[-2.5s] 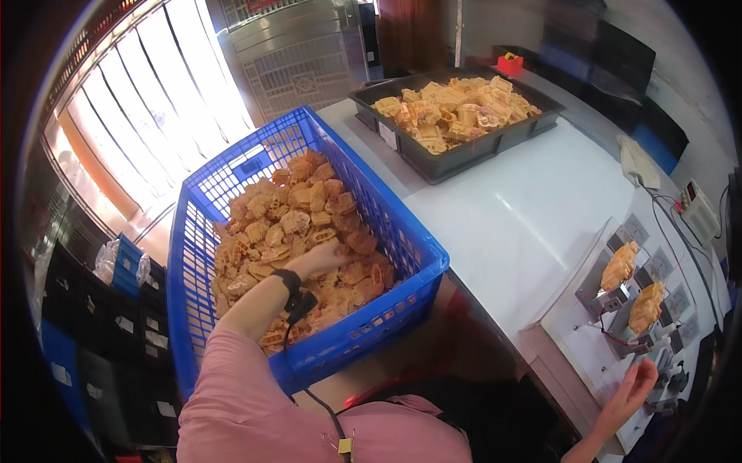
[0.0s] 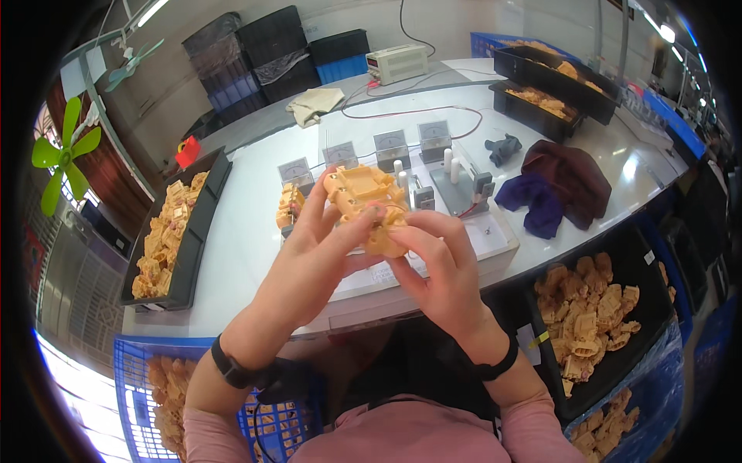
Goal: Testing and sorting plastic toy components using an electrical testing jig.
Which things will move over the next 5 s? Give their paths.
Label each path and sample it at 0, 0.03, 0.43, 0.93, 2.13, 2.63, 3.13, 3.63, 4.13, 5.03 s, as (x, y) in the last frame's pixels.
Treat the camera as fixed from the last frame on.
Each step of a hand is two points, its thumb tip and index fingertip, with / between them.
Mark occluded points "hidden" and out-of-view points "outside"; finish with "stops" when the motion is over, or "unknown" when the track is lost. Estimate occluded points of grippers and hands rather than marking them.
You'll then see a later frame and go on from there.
yellow plastic toy gearbox: (369, 208) (366, 209) (335, 183) (347, 171) (405, 183) stops
left hand: (364, 212)/(341, 180) (360, 213)/(337, 180) (298, 173)/(329, 160) (324, 153)/(351, 155) (420, 165)/(410, 163) (373, 164)/(376, 151) (284, 266)/(287, 262) (303, 293)/(305, 284) stops
right hand: (391, 252)/(405, 220) (387, 256)/(398, 225) (419, 214)/(430, 189) (419, 223)/(427, 198) (423, 226)/(430, 212) (444, 210)/(448, 202) (434, 227)/(437, 227) (440, 248)/(446, 244) (441, 250)/(445, 246) (432, 253)/(440, 247)

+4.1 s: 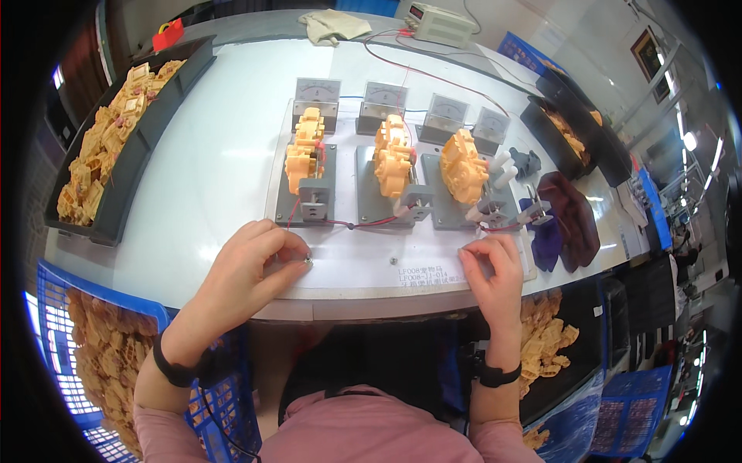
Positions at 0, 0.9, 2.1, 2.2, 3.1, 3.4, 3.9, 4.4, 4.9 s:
right hand: (464, 255)/(472, 252) (456, 255)/(467, 252) (459, 254)/(468, 252) (460, 254)/(468, 252) (394, 261)/(399, 258) (395, 257)/(400, 255) (396, 256)/(402, 251) (481, 243)/(484, 236) (467, 253)/(471, 249)

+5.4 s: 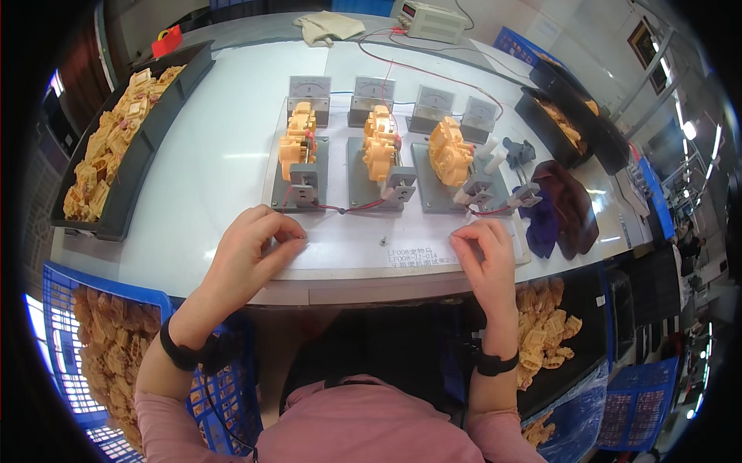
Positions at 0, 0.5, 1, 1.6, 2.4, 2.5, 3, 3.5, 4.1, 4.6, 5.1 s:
right hand: (456, 240)/(460, 238) (458, 238)/(461, 236) (456, 237)/(462, 233) (449, 232)/(453, 226) (397, 216)/(419, 181) (397, 219)/(417, 182) (391, 220)/(401, 182) (396, 246)/(401, 234) (386, 243)/(390, 238) stops

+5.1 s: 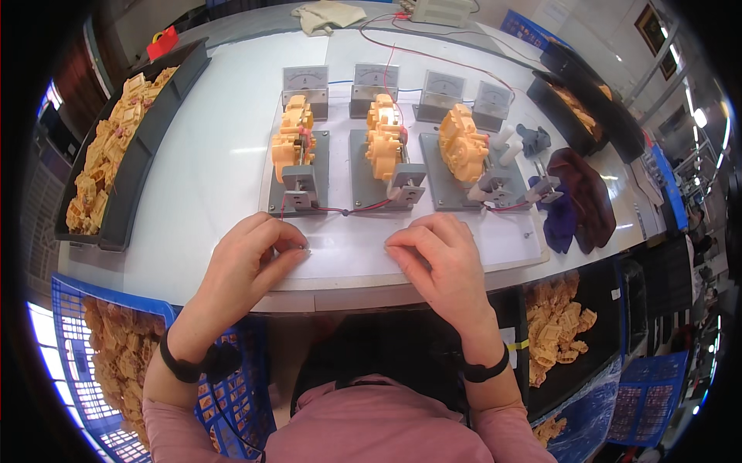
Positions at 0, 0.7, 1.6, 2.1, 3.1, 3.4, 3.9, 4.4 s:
yellow plastic toy gearbox: (384, 137) (384, 137) (349, 124) (532, 232) hidden hidden hidden hidden
left hand: (295, 256)/(295, 246) (299, 252)/(293, 244) (361, 117)/(357, 105) (496, 209)/(549, 129) (526, 409)/(621, 333) (303, 314)/(314, 209) (302, 259)/(301, 241) (294, 259)/(294, 248)
right hand: (394, 250)/(400, 245) (396, 244)/(405, 241) (350, 204)/(367, 177) (508, 224)/(480, 172) outside (625, 355)/(623, 345) (476, 237)/(477, 229) (472, 242)/(476, 237)

